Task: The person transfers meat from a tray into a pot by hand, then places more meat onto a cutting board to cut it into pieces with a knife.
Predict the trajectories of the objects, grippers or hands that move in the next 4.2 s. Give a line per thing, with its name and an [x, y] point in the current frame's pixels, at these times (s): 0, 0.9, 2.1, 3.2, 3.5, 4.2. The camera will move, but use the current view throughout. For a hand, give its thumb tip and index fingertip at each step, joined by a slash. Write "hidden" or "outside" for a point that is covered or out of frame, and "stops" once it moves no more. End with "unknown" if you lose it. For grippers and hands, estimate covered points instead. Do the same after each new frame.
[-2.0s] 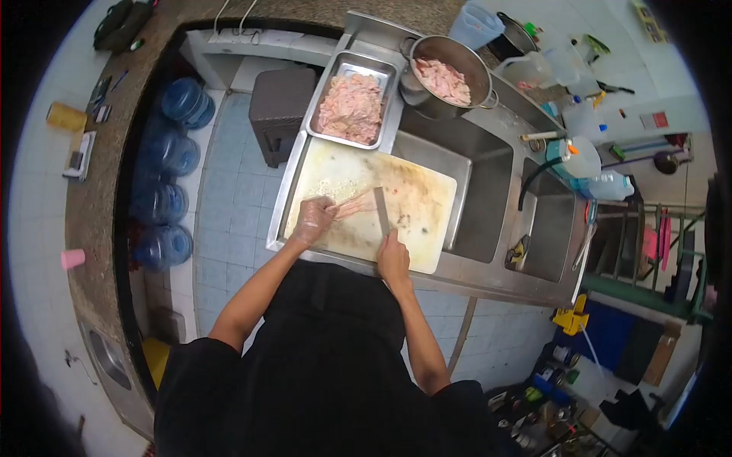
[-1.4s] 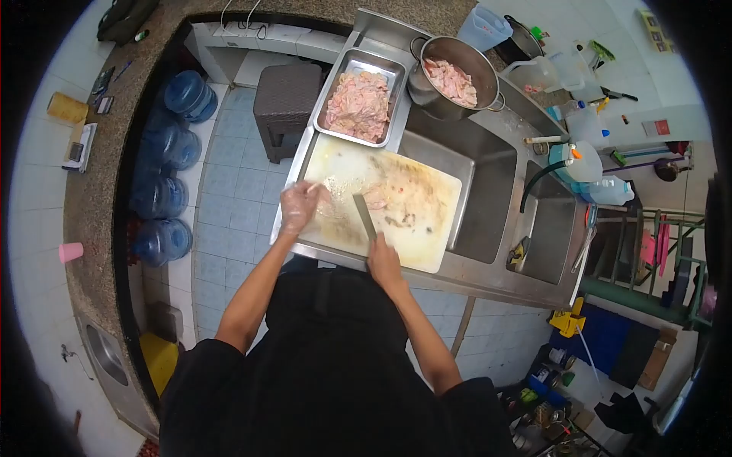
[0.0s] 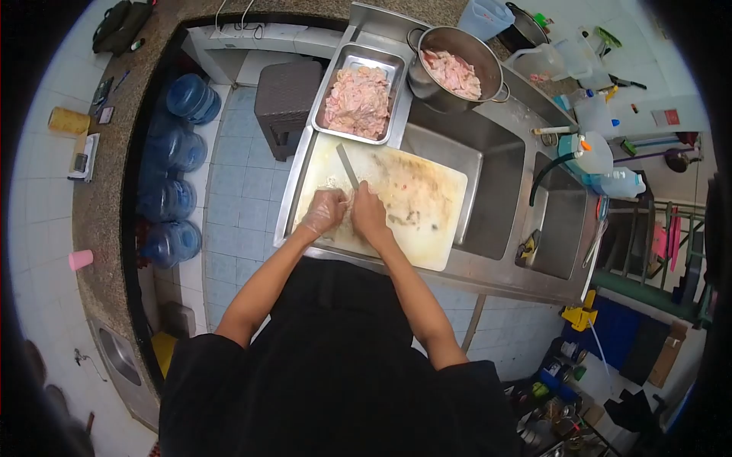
cleaver knife: [349, 171] [415, 244] [416, 237] [435, 260] [439, 275] [436, 288]
small piece of raw meat: [347, 208] [361, 107] hidden hidden hidden hidden
handful of raw meat: hidden hidden [453, 77] [462, 57] [507, 103] [424, 199]
left hand: [344, 198]/[344, 197] [374, 118]/[370, 111] [452, 87]/[468, 71] [468, 49]/[462, 41] [512, 98]/[504, 89] [423, 190]/[415, 186]
right hand: [359, 194]/[364, 190] [415, 263]/[418, 265] [418, 256]/[419, 262] [431, 278]/[430, 279] [434, 292]/[433, 295] [431, 306]/[430, 309]

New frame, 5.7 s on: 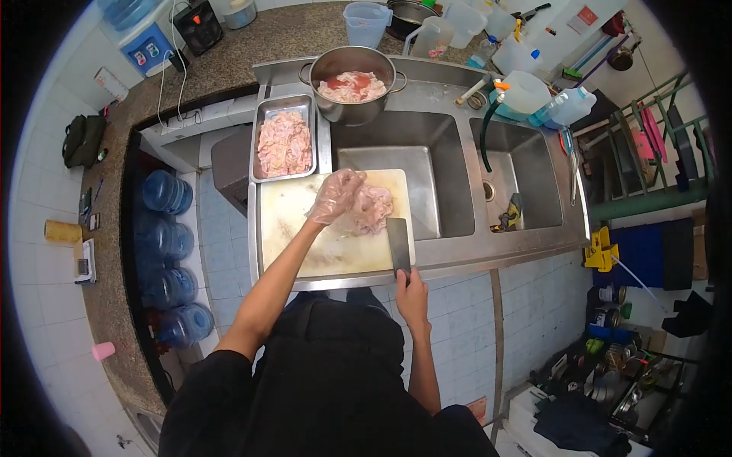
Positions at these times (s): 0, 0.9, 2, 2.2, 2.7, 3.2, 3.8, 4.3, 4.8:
cleaver knife: [399, 248] [342, 233] [369, 244] [367, 240] [314, 256] [302, 257] [310, 259] [314, 263] [317, 237]
pink strip of raw meat: [359, 194] [313, 240] [317, 233] [307, 226] [301, 232] [299, 236] [298, 235] [299, 239] [295, 241]
left hand: [363, 176]/[358, 187] [297, 246]/[291, 248] [304, 223]/[298, 226] [307, 202]/[309, 208] [291, 250]/[284, 246] [283, 251]/[280, 256] [276, 251]/[273, 258] [271, 253]/[270, 259] [271, 255]/[268, 254]
right hand: [401, 268]/[405, 271] [352, 248]/[357, 246] [372, 264]/[378, 267] [368, 260]/[374, 262] [327, 268]/[333, 268] [315, 273]/[319, 272] [320, 273]/[324, 269] [327, 275]/[333, 272] [329, 250]/[335, 249]

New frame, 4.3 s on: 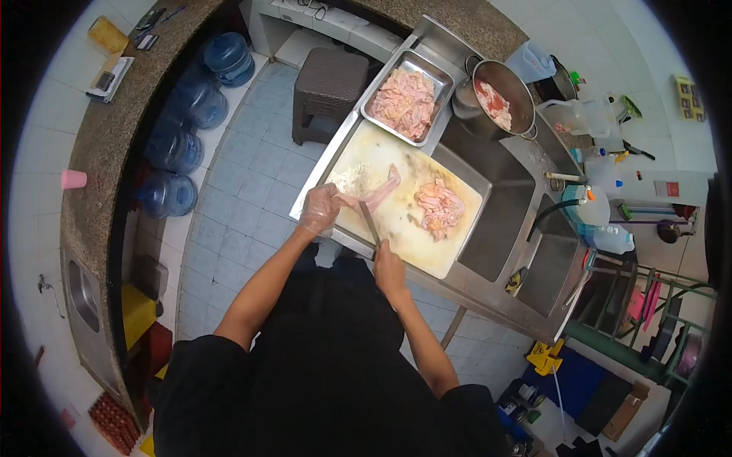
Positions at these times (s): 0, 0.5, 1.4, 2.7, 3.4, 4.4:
cleaver knife: [371, 226] [391, 206] [365, 205] [422, 237] [385, 211] [382, 226]
pink strip of raw meat: [373, 197] [370, 196] [377, 190] [374, 199] [384, 183] [382, 182]
left hand: [338, 192]/[332, 196] [339, 193]/[338, 191] [337, 186]/[339, 186] [401, 171]/[394, 167] [367, 189]/[363, 185] [349, 170]/[347, 165]
right hand: [377, 245]/[382, 245] [395, 225]/[400, 227] [372, 223]/[377, 223] [422, 256]/[423, 260] [391, 230]/[394, 233] [388, 244]/[393, 243]

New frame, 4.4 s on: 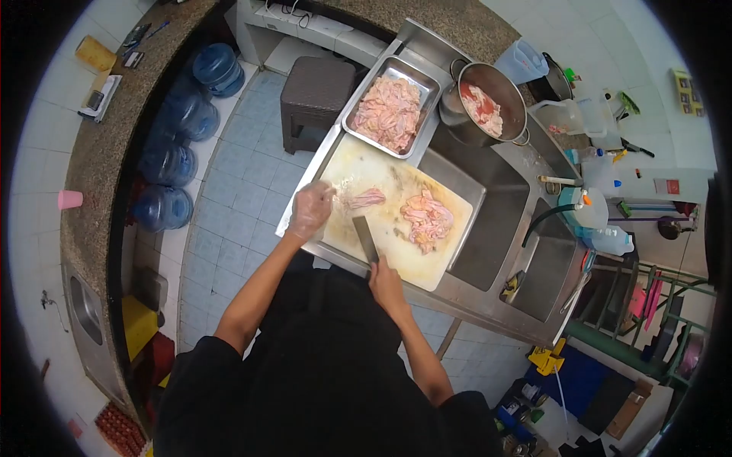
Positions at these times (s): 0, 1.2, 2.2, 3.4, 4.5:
cleaver knife: [367, 242] [382, 214] [370, 221] [398, 253] [355, 187]
pink strip of raw meat: [365, 199] [357, 198] [379, 198] [382, 200] [352, 201]
left hand: [331, 188]/[329, 182] [364, 188]/[357, 191] [354, 207]/[352, 208] [385, 200]/[381, 191] [346, 205]/[342, 206]
right hand: [374, 260]/[379, 259] [382, 234]/[386, 236] [370, 242]/[375, 243] [397, 273]/[400, 275] [355, 214]/[362, 208]

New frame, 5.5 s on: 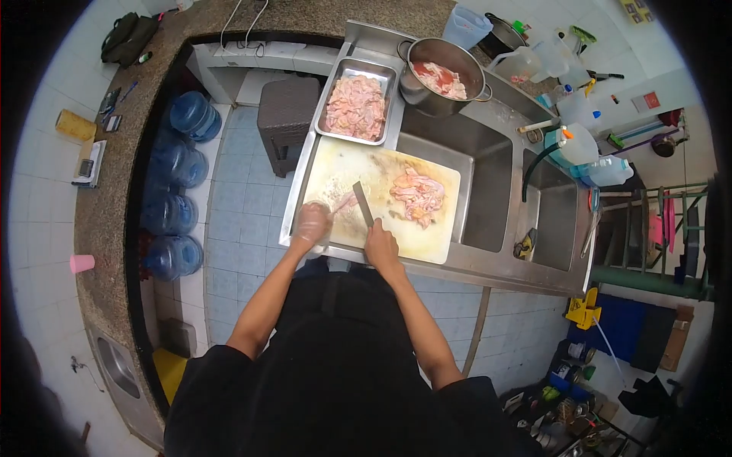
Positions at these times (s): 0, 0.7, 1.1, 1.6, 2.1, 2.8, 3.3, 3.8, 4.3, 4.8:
cleaver knife: [364, 208] [403, 220] [430, 226] [436, 238] [431, 237] [402, 216] [368, 220] [363, 218] [370, 226] [379, 242]
pink strip of raw meat: [342, 205] [353, 198] [358, 117] hidden hidden hidden hidden hidden hidden hidden
orange-pink strip of raw meat: hidden hidden hidden hidden [407, 185] [378, 192] [366, 201] [368, 200] stops
left hand: [326, 210]/[323, 212] [361, 191]/[357, 188] [367, 117]/[364, 107] [410, 177]/[400, 177] [413, 174]/[411, 172] [366, 192]/[361, 197] [345, 205]/[336, 209] [347, 213]/[338, 216] [323, 204]/[319, 211] [361, 143]/[355, 128]
right hand: [371, 227]/[375, 224] [403, 239]/[408, 239] [428, 244]/[430, 248] [433, 255]/[435, 259] [432, 257]/[433, 260] [406, 235]/[409, 239] [380, 238]/[385, 238] [369, 234]/[372, 235] [376, 247]/[381, 242] [387, 258]/[393, 257]

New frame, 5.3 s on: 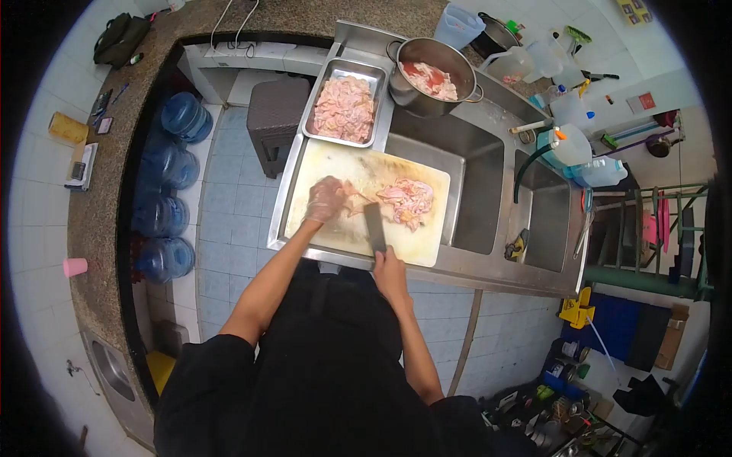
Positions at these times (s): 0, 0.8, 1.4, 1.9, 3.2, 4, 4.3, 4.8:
cleaver knife: [375, 231] [326, 178] [359, 244] [361, 216] [356, 227] [368, 217] [377, 216] [355, 200]
orange-pink strip of raw meat: [351, 199] [333, 207] [327, 198] [325, 207] hidden [349, 193] [345, 201] [353, 198]
left hand: [345, 186]/[339, 186] [323, 214]/[323, 213] [317, 162]/[315, 167] [328, 200]/[319, 208] [296, 84]/[304, 83] [348, 188]/[346, 184] [328, 203]/[326, 200] [339, 206]/[342, 206]
right hand: [378, 250]/[382, 250] [327, 195]/[335, 192] [365, 261]/[371, 258] [363, 234]/[370, 229] [349, 238]/[358, 235] [376, 234]/[380, 235] [384, 232]/[389, 234] [361, 223]/[364, 221]

